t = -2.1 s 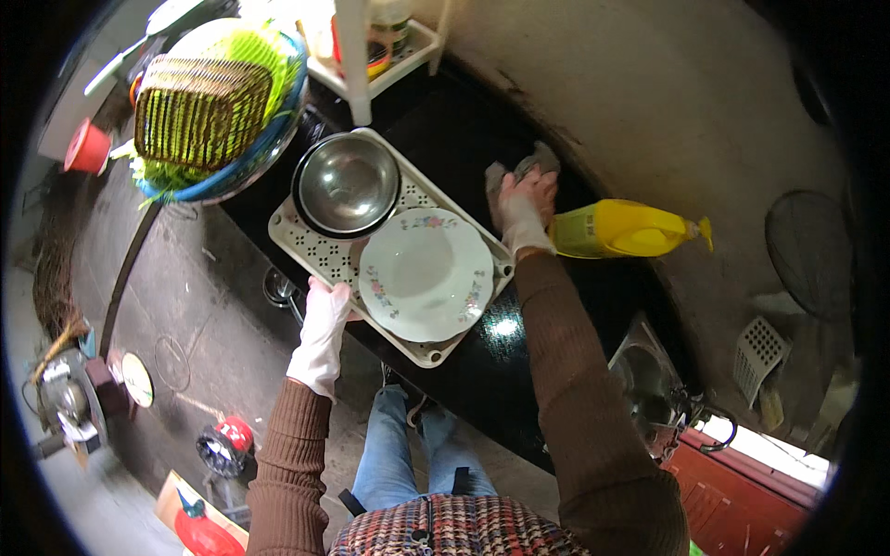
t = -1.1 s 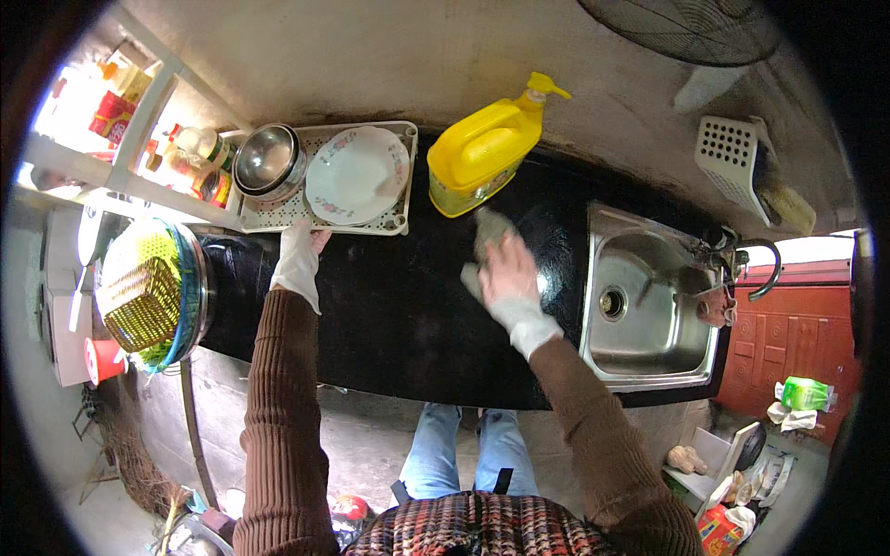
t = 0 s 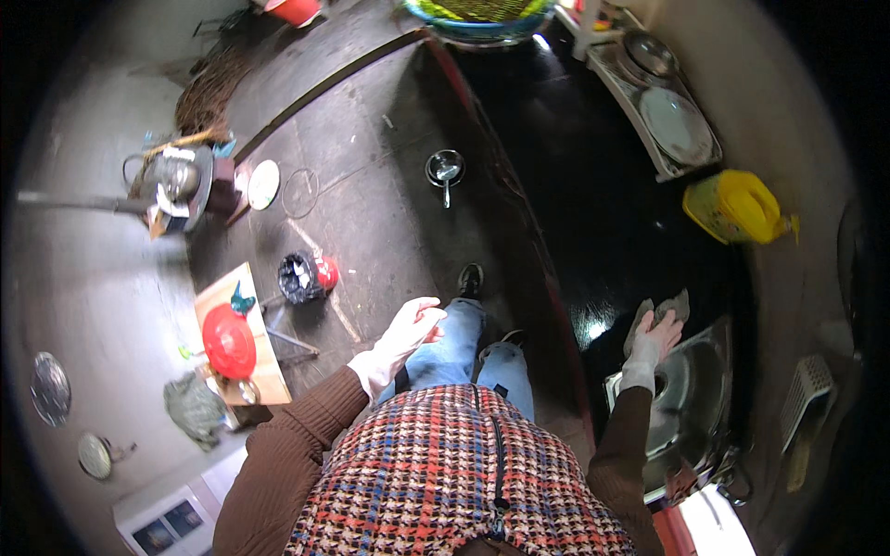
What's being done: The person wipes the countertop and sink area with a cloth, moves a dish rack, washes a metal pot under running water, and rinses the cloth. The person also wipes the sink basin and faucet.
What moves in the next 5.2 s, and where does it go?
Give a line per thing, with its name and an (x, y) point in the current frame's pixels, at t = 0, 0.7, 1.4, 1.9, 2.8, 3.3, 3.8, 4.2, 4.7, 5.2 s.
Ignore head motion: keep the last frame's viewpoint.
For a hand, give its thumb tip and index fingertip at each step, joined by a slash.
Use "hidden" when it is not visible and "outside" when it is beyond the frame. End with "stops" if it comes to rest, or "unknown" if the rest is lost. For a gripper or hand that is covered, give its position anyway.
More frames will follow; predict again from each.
steel saucepan with long handle: (445, 168) (445, 168) (445, 168) (431, 185) (530, 355) (593, 471) (667, 440) (679, 449) stops
wide steel basin: (444, 171) (444, 171) (444, 171) (428, 189) (522, 341) (600, 470) (658, 441) (672, 455) stops
left hand: (439, 313)/(435, 304) (340, 263)/(345, 253) (391, 268)/(401, 268) (366, 245)/(374, 246) (420, 300)/(464, 283) (551, 457)/(553, 450) (657, 434)/(661, 425) (670, 445)/(668, 442) (673, 451)/(675, 446) (684, 447)/(683, 444)
right hand: (651, 314)/(673, 311) (471, 207)/(476, 209) (467, 180)/(474, 191) (450, 202)/(451, 202) (520, 385)/(522, 377) (595, 484)/(581, 472) (653, 509)/(652, 501) (713, 471)/(722, 464) (715, 465)/(715, 462) (665, 494)/(664, 488)

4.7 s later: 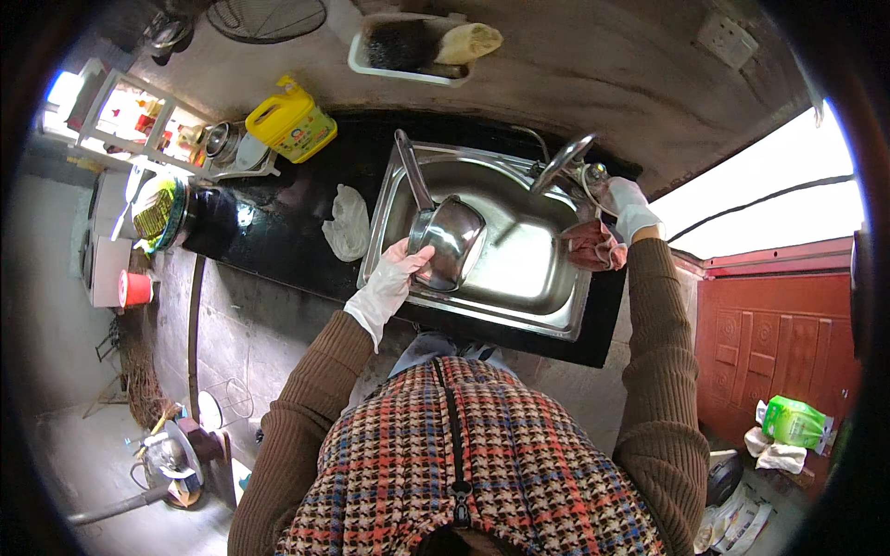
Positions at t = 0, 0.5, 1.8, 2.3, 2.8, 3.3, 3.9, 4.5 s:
steel saucepan with long handle: (444, 239) (502, 232) (486, 221) (497, 239) (501, 223) (526, 212) (531, 246) (502, 236)
wide steel basin: (451, 247) (504, 240) (491, 228) (498, 246) (494, 222) (519, 206) (526, 242) (509, 224)
left hand: (427, 250)/(431, 245) (500, 231)/(499, 230) (463, 216)/(467, 215) (498, 233)/(501, 229) (511, 268)/(508, 270) (480, 280)/(467, 253) (495, 253)/(461, 235) (484, 243)/(485, 250)
right hand: (601, 192)/(606, 190) (578, 273)/(574, 271) (515, 176)/(513, 203) (497, 204)/(515, 188) (524, 232)/(519, 234) (539, 235)/(536, 235) (555, 254)/(565, 220) (528, 249)/(546, 225)

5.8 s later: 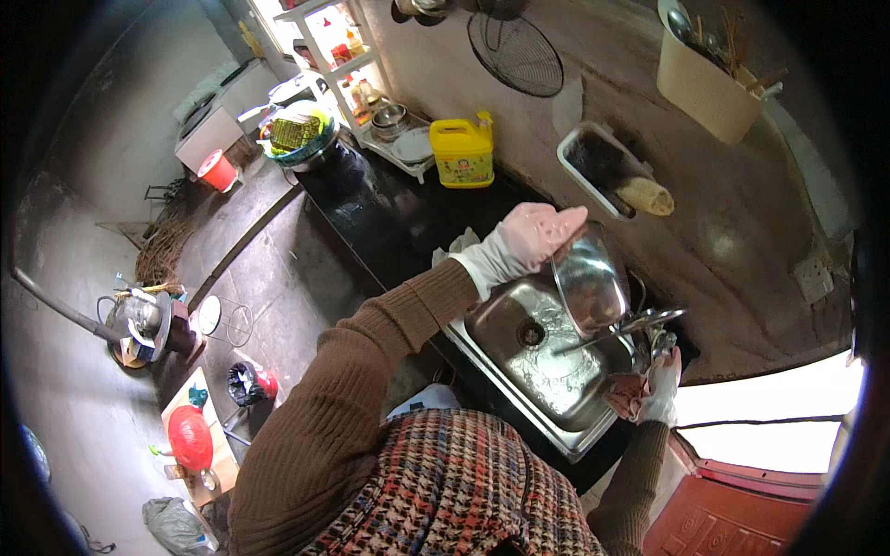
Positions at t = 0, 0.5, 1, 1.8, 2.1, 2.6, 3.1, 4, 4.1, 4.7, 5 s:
steel saucepan with long handle: (590, 282) (522, 261) (388, 238) (396, 151) (423, 151) (401, 134) (410, 114) (394, 113) stops
wide steel basin: (601, 282) (519, 245) (379, 230) (389, 141) (417, 143) stops
left hand: (573, 238)/(589, 213) (485, 257)/(485, 247) (373, 260)/(386, 261) (381, 170)/(390, 174) (400, 158)/(409, 162) (404, 155)/(406, 164) (386, 164)/(395, 179) (379, 151)/(381, 148) (382, 146)/(383, 140) (386, 153)/(389, 148) (400, 215)/(410, 210)
right hand: (662, 355)/(673, 344) (593, 390)/(608, 379) (463, 337)/(474, 321) (464, 325)/(477, 314) (428, 186)/(444, 156) (442, 142)/(455, 136) (422, 155)/(429, 151) (412, 150)/(422, 146) (413, 148)/(424, 142) (408, 311)/(420, 312) (425, 348)/(434, 349)

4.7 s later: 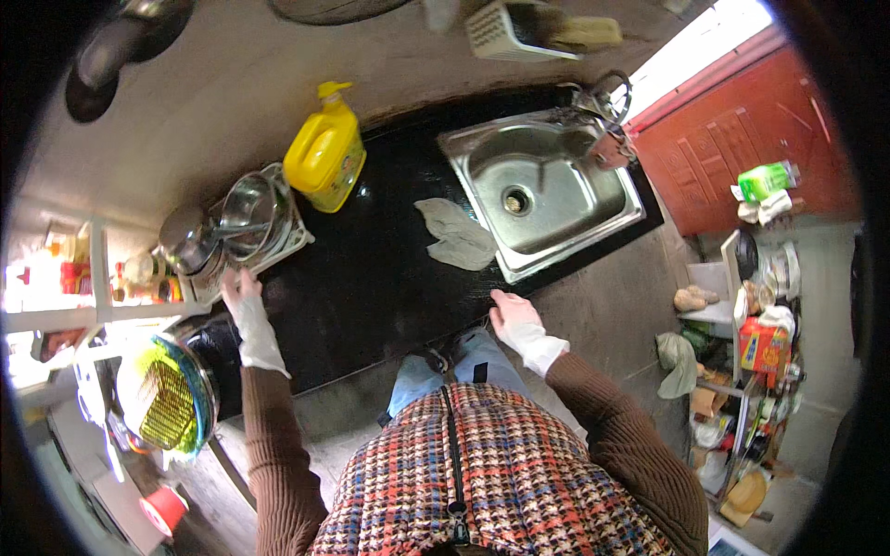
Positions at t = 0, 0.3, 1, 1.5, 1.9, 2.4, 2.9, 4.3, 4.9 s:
gray cleaning cloth: (456, 234) (456, 234) (456, 234) (443, 237) (448, 235) (448, 228) (439, 212) (514, 183) (514, 183)
tan loofah: (587, 32) (587, 32) (587, 32) (587, 32) (587, 32) (587, 32) (587, 32) (612, 1) (571, 7)
dark steel wool scrubber: (533, 22) (533, 22) (533, 22) (533, 22) (533, 22) (533, 22) (533, 22) (485, 29) (501, 26)
left hand: (246, 274)/(234, 269) (366, 281)/(351, 267) (471, 252)/(472, 249) (459, 266)/(441, 222) (438, 246)/(418, 221) (463, 254)/(457, 234) (449, 206)/(404, 209) (480, 20)/(450, 16) (528, 50)/(483, 2)
right hand: (493, 310)/(495, 297) (538, 302)/(538, 294) (600, 233)/(598, 230) (613, 253)/(610, 251) (599, 242)/(595, 239) (588, 242)/(585, 238) (603, 238)/(600, 233) outside (553, 6)/outside

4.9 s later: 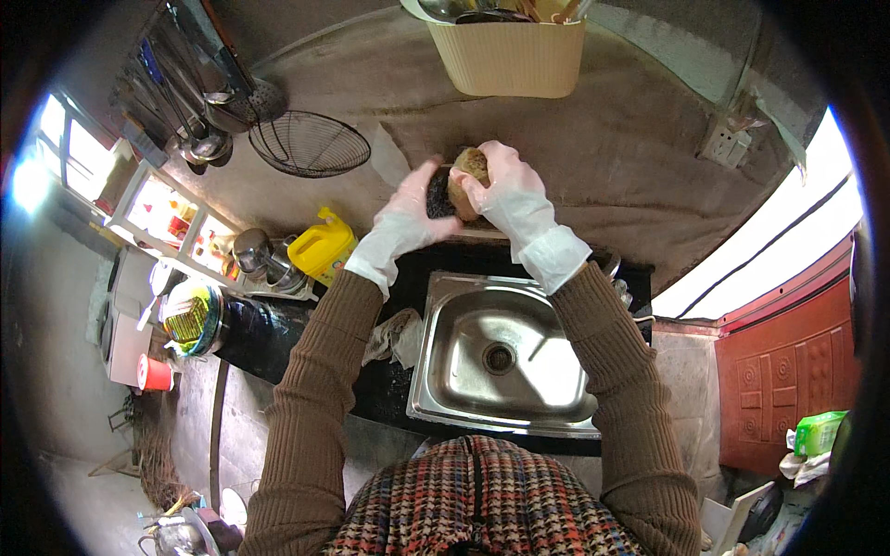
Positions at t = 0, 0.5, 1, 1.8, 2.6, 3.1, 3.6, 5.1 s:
gray cleaning cloth: (395, 338) (395, 338) (395, 338) (395, 338) (395, 338) (383, 324) (300, 303) (526, 381)
tan loofah: (469, 178) (419, 163) (442, 156) (439, 158) (438, 223) stops
round metal sink stopper: hidden hidden hidden hidden (549, 395) (437, 380) (385, 367) (388, 363)
left hand: (457, 222)/(431, 164) (437, 182)/(413, 162) (442, 172)/(432, 156) (445, 184)/(429, 165) (370, 333)/(365, 322) (369, 311)/(370, 307) (266, 279)/(282, 273) (482, 364)/(483, 360)
right hand: (459, 177)/(480, 156) (487, 209)/(489, 209) (468, 203)/(472, 193) (497, 169)/(509, 163) (557, 390)/(563, 392) (449, 377)/(449, 380) (390, 375)/(400, 351) (619, 299)/(626, 299)

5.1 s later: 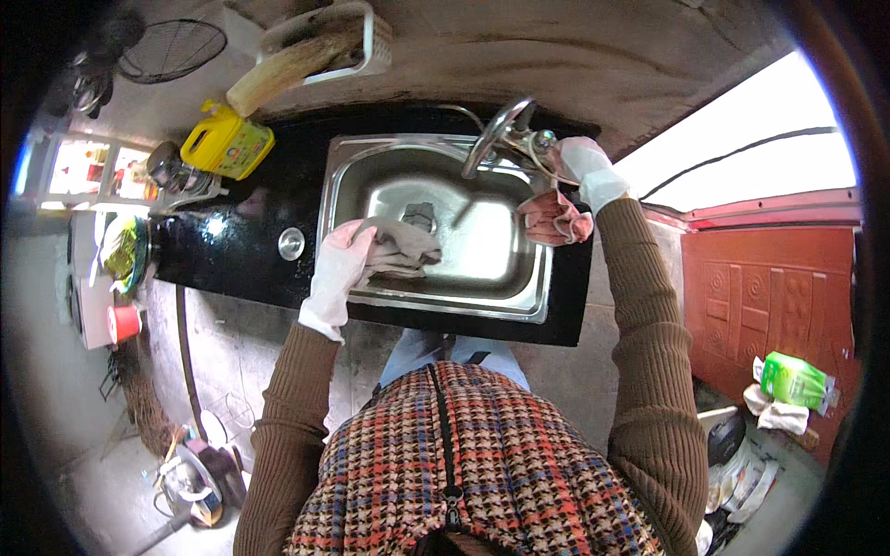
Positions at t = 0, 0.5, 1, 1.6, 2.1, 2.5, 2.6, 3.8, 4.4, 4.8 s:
gray cleaning cloth: (398, 246) (405, 189) (447, 214) (457, 221) (463, 223) (462, 226) (454, 211) (465, 243) (444, 243) (458, 220)
left hand: (371, 230)/(375, 227) (437, 212)/(408, 147) (430, 219)/(435, 234) (447, 209)/(460, 205) (453, 207)/(466, 207) (453, 202)/(456, 203) (439, 197)/(434, 204) (463, 222)/(469, 222) (447, 218)/(459, 211) (453, 205)/(448, 203)
right hand: (552, 157)/(562, 160) (426, 247)/(455, 183) (457, 223)/(451, 203) (460, 198)/(466, 207) (464, 196)/(470, 206) (468, 200)/(468, 208) (480, 191)/(488, 199) (488, 204)/(486, 209) (430, 241)/(436, 238) (466, 208)/(467, 213)

